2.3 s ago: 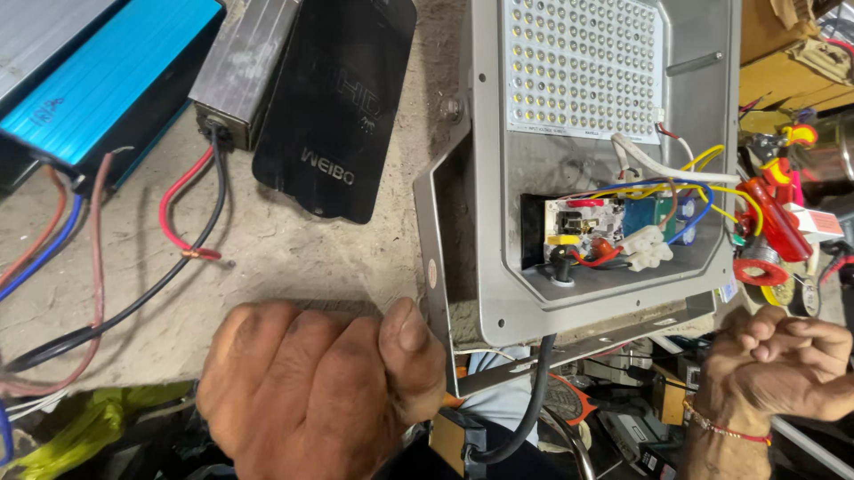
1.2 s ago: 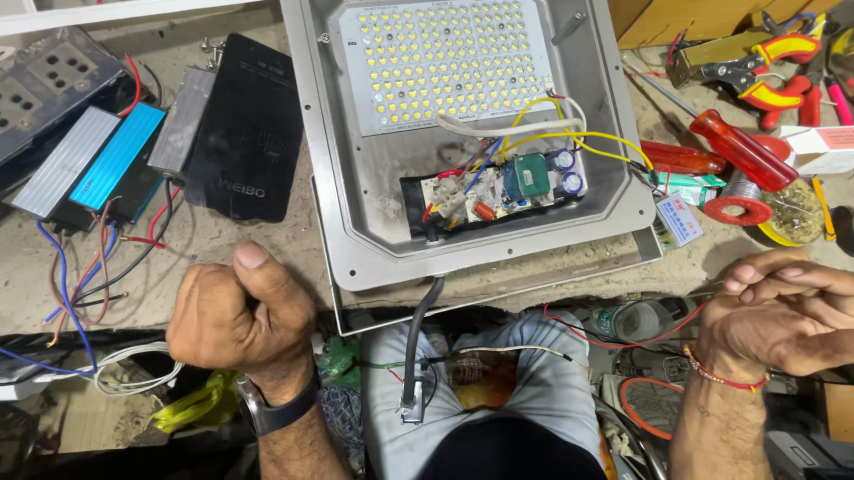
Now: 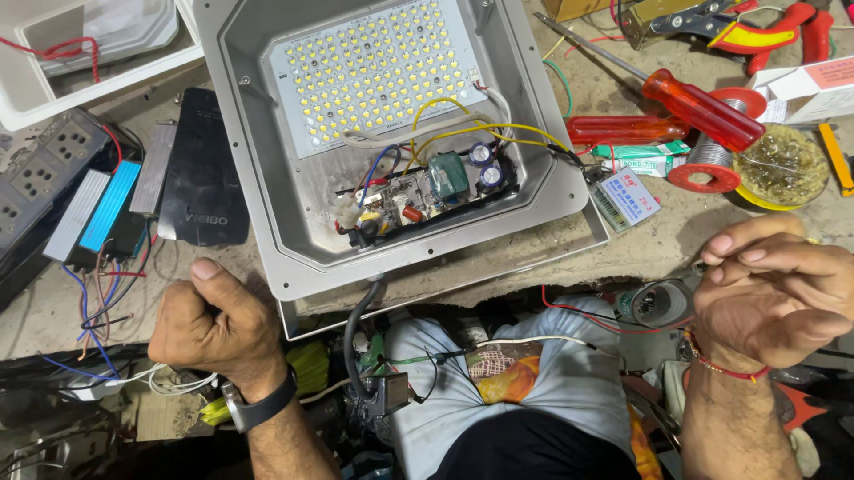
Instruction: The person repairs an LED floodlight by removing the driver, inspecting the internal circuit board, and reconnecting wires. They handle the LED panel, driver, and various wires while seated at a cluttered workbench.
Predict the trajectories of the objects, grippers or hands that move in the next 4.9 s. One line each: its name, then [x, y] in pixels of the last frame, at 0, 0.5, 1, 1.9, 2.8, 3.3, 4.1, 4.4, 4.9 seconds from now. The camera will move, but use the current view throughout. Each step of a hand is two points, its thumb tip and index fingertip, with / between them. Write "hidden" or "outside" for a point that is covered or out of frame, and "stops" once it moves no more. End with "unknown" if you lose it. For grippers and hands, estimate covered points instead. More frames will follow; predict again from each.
left hand: [198, 259]/[221, 309] [204, 258]/[228, 305] [206, 254]/[230, 306] [207, 256]/[230, 304] [213, 260]/[231, 306] [201, 265]/[224, 304] [428, 281]/[312, 194] [419, 281]/[302, 189] [408, 280]/[290, 197]
right hand: [838, 334]/[748, 261] [791, 294]/[743, 263] [763, 261]/[733, 246] [721, 239]/[705, 240] [705, 226]/[696, 236] [695, 226]/[688, 233] [701, 238]/[695, 244] [692, 235]/[695, 241] [708, 236]/[714, 241]

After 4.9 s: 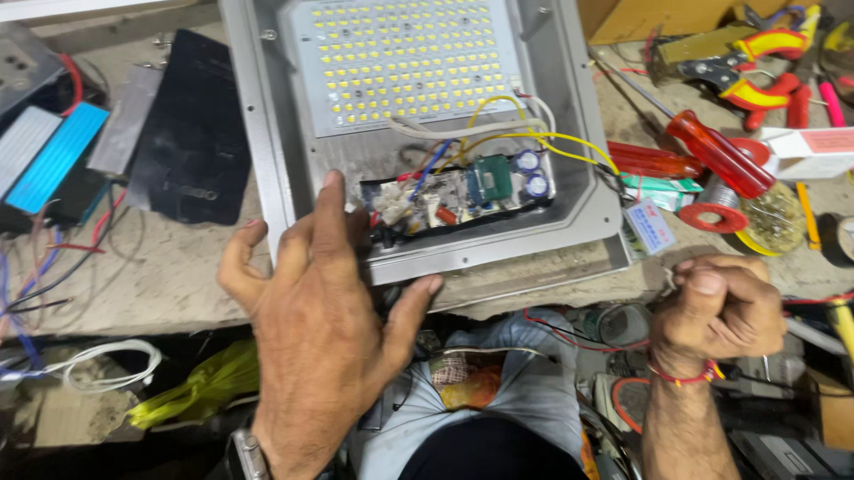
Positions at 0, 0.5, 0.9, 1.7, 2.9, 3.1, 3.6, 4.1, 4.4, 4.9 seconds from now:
grey LED floodlight housing: [424, 117] [420, 99] [418, 102] [429, 140] [402, 159] [407, 150] stops
driver circuit board with wires: [460, 191] [460, 191] [460, 191] [460, 191] [460, 191] [437, 226] [467, 213] [544, 172] [508, 177] [472, 190]
black insulating sheet: hidden [342, 224] [342, 224] [342, 224] [342, 224] [342, 224] [353, 184] [367, 137] [385, 207] [386, 223]
left hand: [435, 285]/[324, 176] [398, 288]/[362, 237] [381, 281]/[369, 250] [390, 313]/[368, 274] [394, 335]/[371, 291] [334, 321]/[313, 264] [349, 211]/[342, 217] [302, 127]/[311, 86] [328, 192]/[338, 186] [332, 215]/[337, 212]
right hand: [712, 269]/[710, 273] [520, 290]/[569, 235] [529, 252]/[558, 208] [537, 286]/[569, 244] [508, 225]/[523, 176] [496, 249]/[486, 186] [506, 241]/[508, 176] [569, 206]/[608, 148] [546, 205]/[567, 145] [502, 209]/[518, 152]

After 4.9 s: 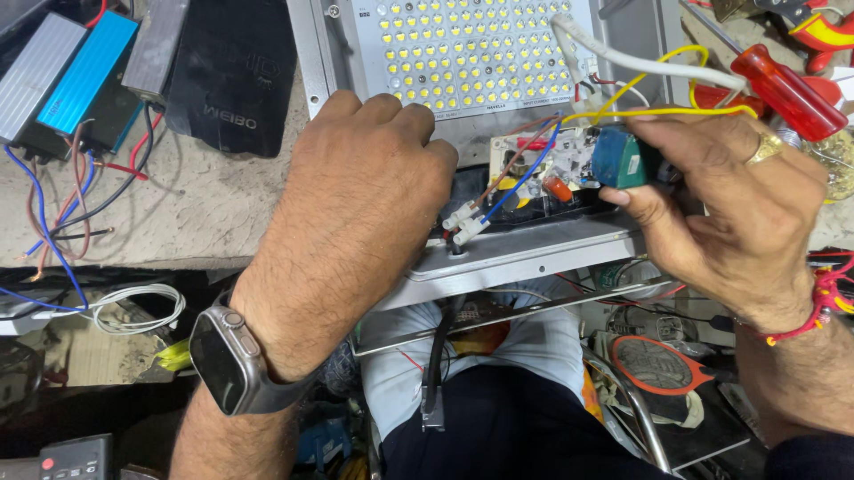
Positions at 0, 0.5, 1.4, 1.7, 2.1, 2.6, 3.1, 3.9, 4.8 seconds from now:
driver circuit board with wires: [574, 163] [551, 198] stops
left hand: [413, 178]/[420, 176] [422, 181]/[416, 188] [470, 174]/[416, 186] [462, 179]/[410, 189] [461, 186]/[430, 189] [410, 228]/[444, 173] [415, 223]/[447, 183] [427, 189]/[462, 171] [423, 212]/[446, 169]
right hand: [601, 184]/[639, 126] [601, 233]/[599, 164] [663, 215]/[667, 165] [717, 190]/[729, 175] [737, 184]/[743, 175] [730, 194]/[746, 190] [714, 208]/[739, 191] [718, 206]/[738, 180] [713, 207]/[723, 188]

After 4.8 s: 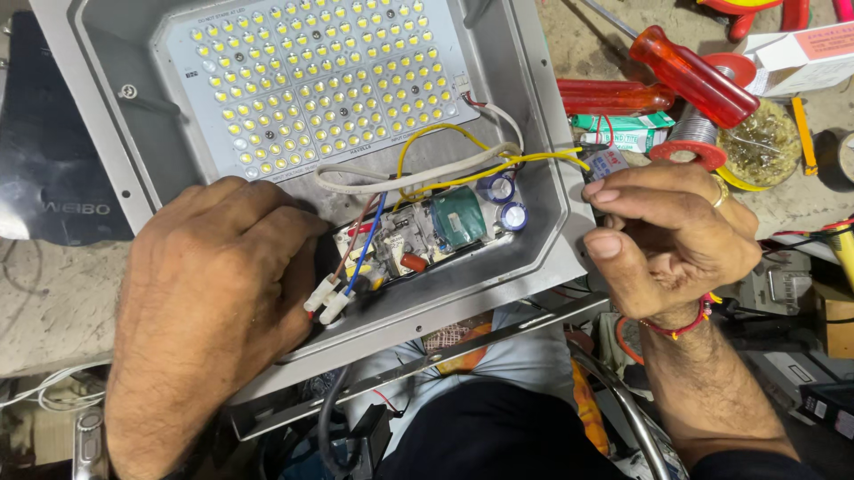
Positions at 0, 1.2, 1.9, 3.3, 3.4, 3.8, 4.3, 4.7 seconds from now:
left hand: [296, 275]/[309, 228] [285, 251]/[307, 230] [299, 248]/[308, 232] [305, 242]/[312, 238] [304, 250]/[315, 240] [303, 274]/[304, 237] [306, 263]/[320, 217] [295, 251]/[326, 224]
right hand: [596, 220]/[610, 193] [590, 235]/[609, 209] [589, 236]/[610, 209] [571, 263]/[579, 231] [569, 270]/[579, 237] [580, 256]/[597, 226] [579, 234]/[595, 212] [586, 219]/[599, 203]

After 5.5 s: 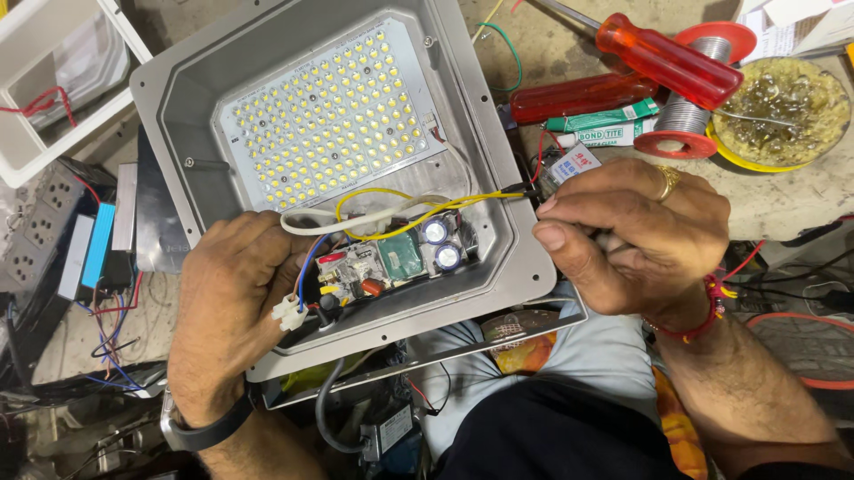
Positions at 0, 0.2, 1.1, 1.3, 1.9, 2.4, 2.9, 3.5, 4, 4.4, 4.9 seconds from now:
driver circuit board with wires: [387, 263] [387, 263] [381, 255] [381, 258] [395, 250] [391, 253] [390, 252] [383, 252] [393, 241] [389, 236] [394, 247]
left hand: [309, 262]/[307, 248] [309, 245]/[296, 245] [351, 283]/[315, 248] [348, 277]/[315, 247] [361, 280]/[329, 246] [355, 277]/[326, 244] [289, 282]/[277, 247] [284, 311]/[261, 260] [302, 311]/[282, 258] [295, 279]/[278, 243] [310, 267]/[343, 236]
right hand: [540, 217]/[557, 211] [545, 213]/[560, 211] [548, 207]/[567, 200] [547, 207]/[568, 202] [545, 205]/[564, 196] [540, 246]/[555, 210] [499, 309]/[503, 226] [477, 313]/[474, 227] [486, 319]/[480, 219] [512, 299]/[543, 198] [484, 332]/[490, 233]

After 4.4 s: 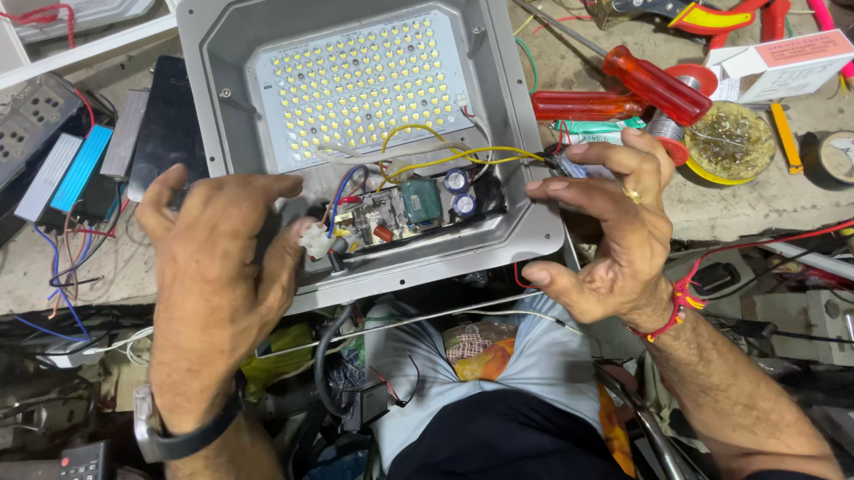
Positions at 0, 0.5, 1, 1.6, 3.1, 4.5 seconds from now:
driver circuit board with wires: [403, 208] [409, 215] [390, 219] [366, 221] [394, 221] [401, 216]
left hand: [306, 235]/[298, 194] [318, 229]/[358, 203] [346, 231]/[350, 196] [226, 185]/[244, 167] [362, 236]/[343, 198] [361, 232]/[341, 214]
right hand: [516, 269]/[554, 182] [482, 305]/[496, 217] [490, 291]/[521, 204] [565, 302]/[571, 174] [565, 318]/[563, 202] [599, 297]/[580, 212]

